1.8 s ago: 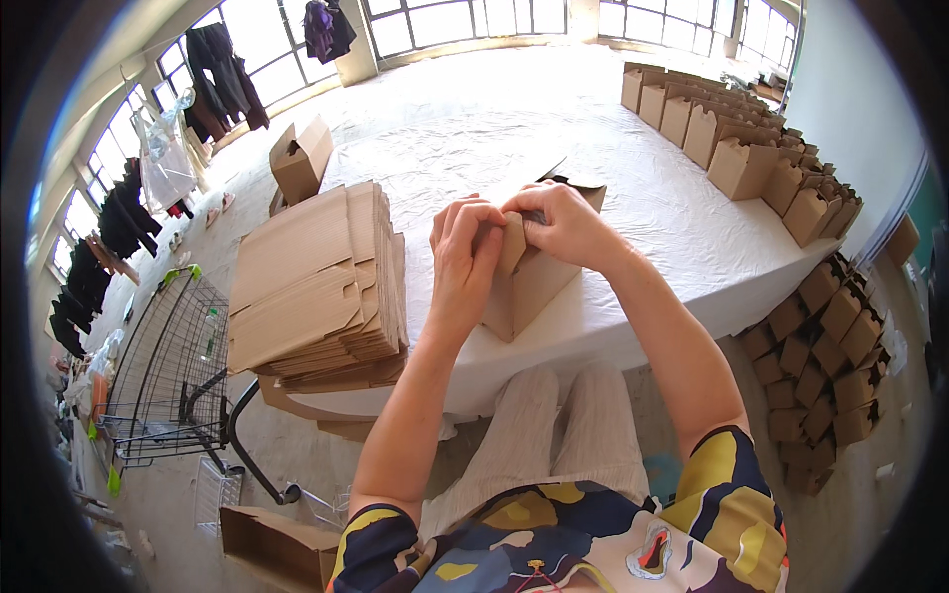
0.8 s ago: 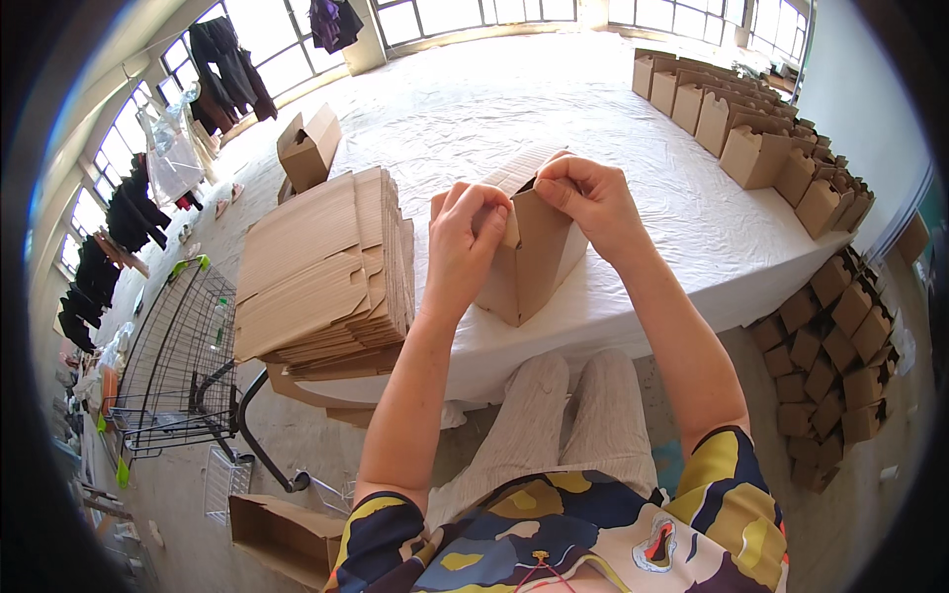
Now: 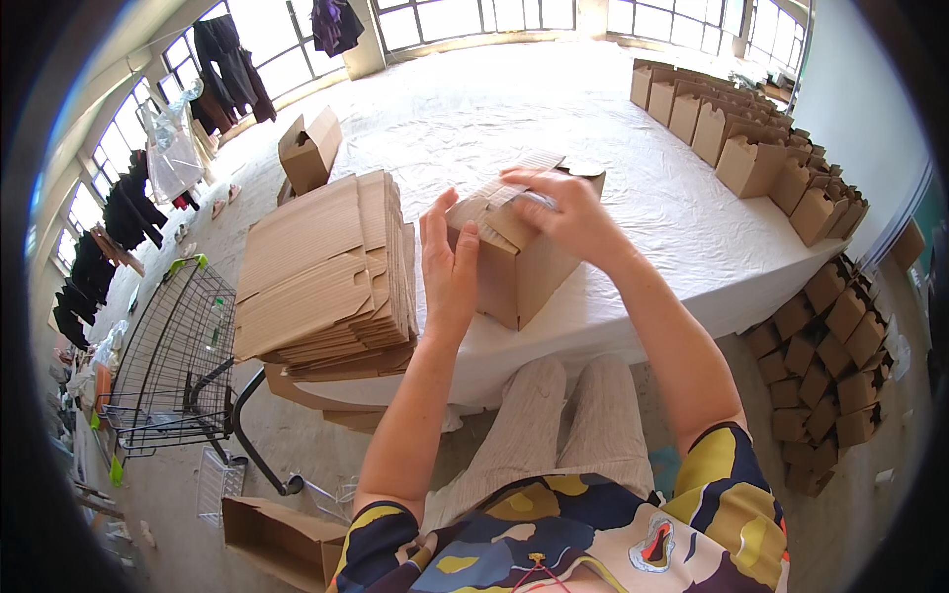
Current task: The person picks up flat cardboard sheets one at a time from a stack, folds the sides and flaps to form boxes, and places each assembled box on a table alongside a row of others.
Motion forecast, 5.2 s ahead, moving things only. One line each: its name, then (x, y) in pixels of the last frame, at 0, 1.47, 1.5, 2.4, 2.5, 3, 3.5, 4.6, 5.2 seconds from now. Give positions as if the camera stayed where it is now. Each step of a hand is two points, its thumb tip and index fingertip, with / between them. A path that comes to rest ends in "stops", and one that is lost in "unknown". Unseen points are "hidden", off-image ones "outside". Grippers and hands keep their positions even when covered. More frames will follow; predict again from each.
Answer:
brown cardboard box: (523, 248) (519, 247) (520, 247) (515, 252) (519, 250) (514, 251) (515, 252) (514, 256) (516, 266)
left hand: (471, 223)/(452, 193) (491, 310)/(428, 259) (487, 306)/(422, 252) (458, 247)/(418, 193) (466, 254)/(419, 198) (472, 251)/(468, 221) (466, 236)/(467, 220) (507, 192)/(498, 169) (526, 218)/(513, 231)
right hand: (525, 195)/(515, 178) (585, 279)/(594, 251) (589, 276)/(597, 244) (597, 220)/(588, 181) (599, 221)/(594, 180) (585, 218)/(570, 199) (578, 212)/(563, 220) (574, 213)/(563, 219) (564, 218)/(557, 223)

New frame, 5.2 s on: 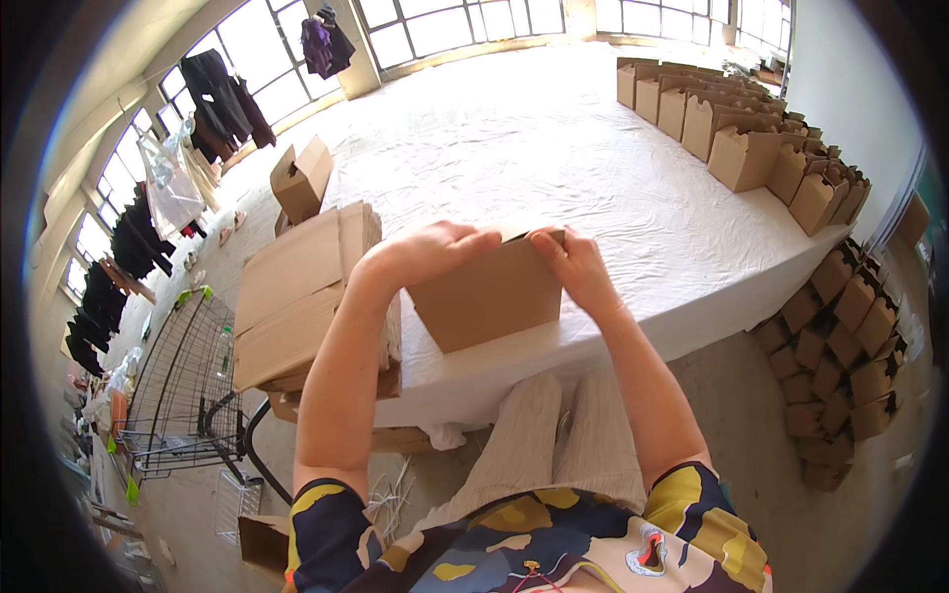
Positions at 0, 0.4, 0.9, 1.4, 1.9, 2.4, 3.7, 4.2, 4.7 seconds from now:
brown cardboard box: (486, 289) (486, 284) (475, 288) (480, 293) (484, 298) (479, 292) (623, 177) (784, 195) (774, 195)
left hand: (490, 242)/(482, 254) (469, 254)/(466, 252) (463, 260)/(464, 250) (469, 271)/(477, 242) (467, 270)/(457, 229) (456, 266)/(423, 222) (468, 303)/(444, 266) (493, 323)/(479, 296) (482, 333)/(475, 301)
right hand: (530, 237)/(529, 242) (514, 246)/(526, 220) (492, 252)/(489, 242) (500, 256)/(486, 238) (482, 262)/(473, 230) (482, 257)/(481, 223) (639, 235)/(662, 176) (782, 209)/(810, 210) (766, 207)/(799, 211)

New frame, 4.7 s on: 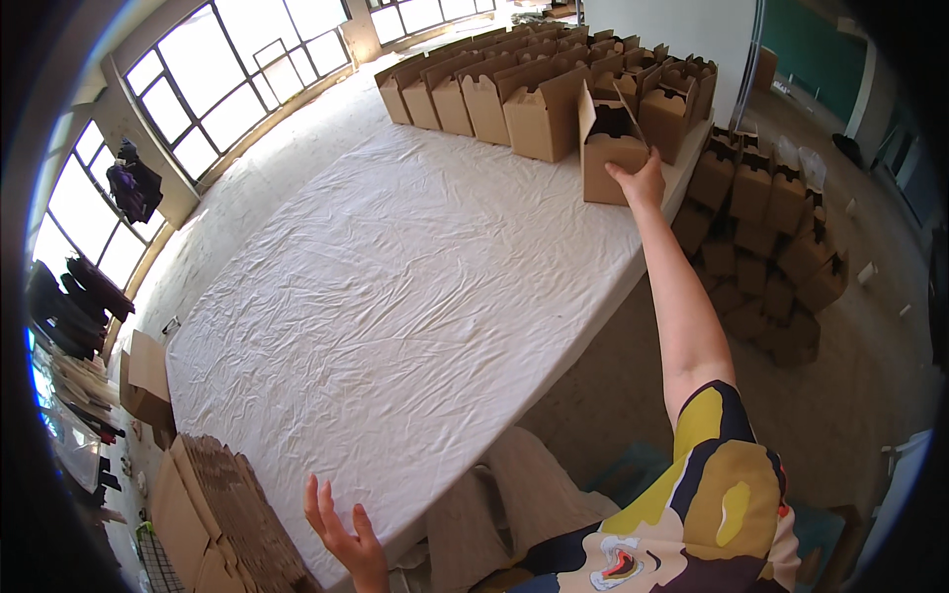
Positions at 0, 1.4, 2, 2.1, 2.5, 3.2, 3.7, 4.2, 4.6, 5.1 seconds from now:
brown cardboard box: (614, 148) (596, 134) stops
brown cardboard box blank: (185, 522) (185, 522) (206, 546) (205, 543) (183, 550) (286, 442) (330, 427) (328, 454) (308, 455) (273, 454)
left hand: (353, 509)/(326, 484) (363, 508)/(342, 492) outside outside outside (284, 585)/(261, 580) outside outside outside outside
right hand: (608, 161)/(651, 143) (397, 390)/(379, 382) (275, 586)/(248, 574) (277, 589)/(247, 576) (280, 585)/(245, 571) (339, 526)/(316, 474) (316, 494)/(308, 433) (314, 535)/(305, 458) (294, 526)/(281, 468) (277, 523)/(239, 481)

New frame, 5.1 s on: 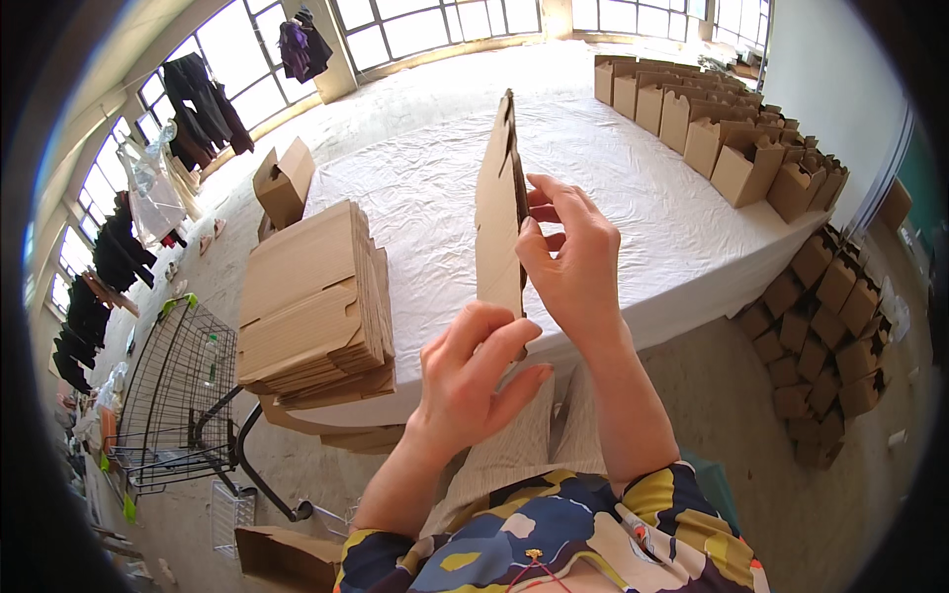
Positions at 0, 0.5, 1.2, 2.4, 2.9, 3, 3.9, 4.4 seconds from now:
brown cardboard box blank: (500, 215) (471, 248) (458, 237) (475, 236) (479, 240) (479, 239) (480, 240) (485, 233)
left hand: (530, 353)/(530, 324) (456, 218)/(472, 193) (413, 236)/(391, 207) (452, 212)/(440, 218) (448, 221)/(467, 217) (447, 224)/(470, 221) (453, 228)/(467, 219) (477, 237)/(484, 226)
right hand: (531, 221)/(529, 181) (498, 201)/(489, 184) (539, 173)/(532, 181) (502, 220)/(510, 212) (504, 207)/(489, 199) (506, 203)/(488, 197) (511, 195)/(497, 180) (513, 195)/(499, 183)

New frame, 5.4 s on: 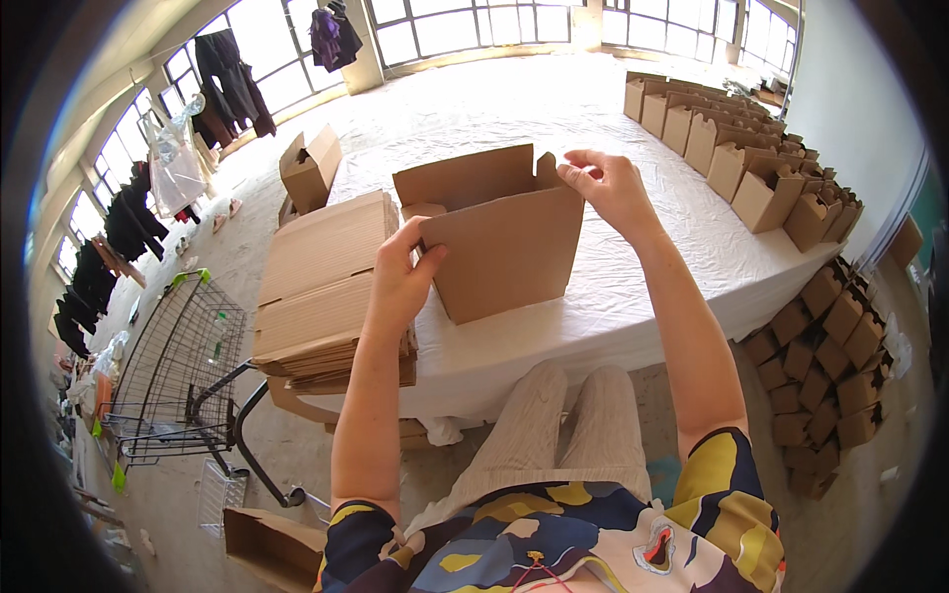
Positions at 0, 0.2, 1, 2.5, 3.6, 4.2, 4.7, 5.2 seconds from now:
brown cardboard box blank: (497, 237) (500, 239) (510, 249) (511, 239) (505, 260) (511, 254) (520, 243) (524, 242)
left hand: (445, 246)/(446, 235) (447, 242)/(446, 229) (462, 215)/(469, 212) (501, 256)/(498, 228) (492, 229)/(496, 213) (528, 288)/(528, 236) (523, 254)/(511, 238) (507, 225)/(510, 218)
right hand: (561, 168)/(569, 155) (557, 177)/(561, 170) (580, 178)/(570, 168) (522, 259)/(526, 224) (574, 213)/(573, 213) (572, 237)/(561, 226) (551, 226)/(540, 200) (550, 214)/(546, 198)

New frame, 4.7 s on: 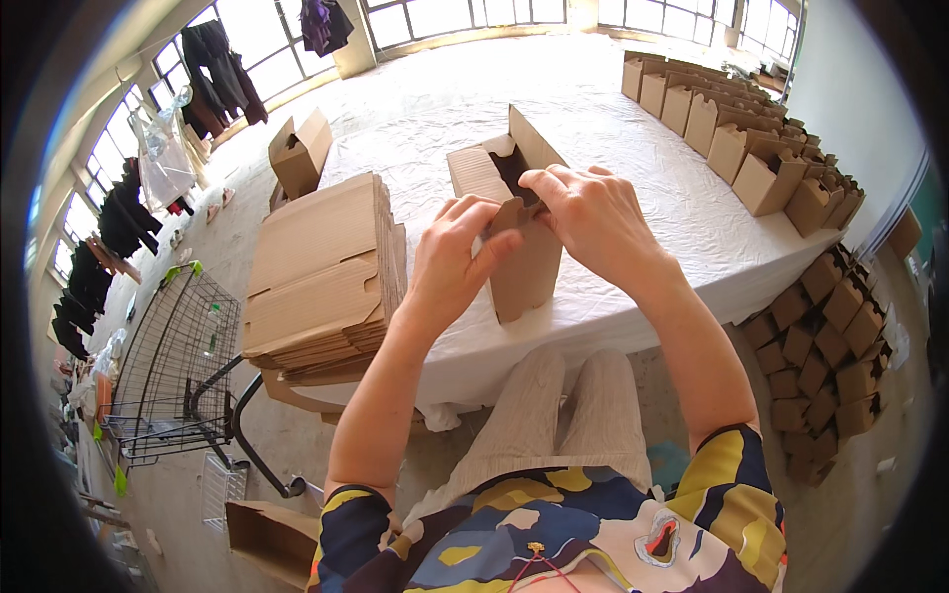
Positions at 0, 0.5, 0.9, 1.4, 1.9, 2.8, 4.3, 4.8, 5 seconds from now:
brown cardboard box blank: (515, 225) (519, 224) (516, 228) (518, 223) (523, 213) (509, 244) (506, 253) stops
left hand: (518, 237)/(505, 220) (501, 207)/(504, 198) (503, 217)/(507, 217) (497, 236)/(505, 208) (549, 245)/(522, 208) (456, 229)/(457, 218) (444, 250)/(454, 243) (443, 247)/(452, 243) (436, 250)/(448, 245)
right hand: (548, 207)/(536, 179) (546, 195)/(542, 178) (549, 199)/(543, 192) (558, 199)/(563, 158) (579, 140)/(580, 119) (581, 203)/(580, 208) (577, 223)/(563, 205) (509, 261)/(515, 234) (530, 257)/(538, 230)

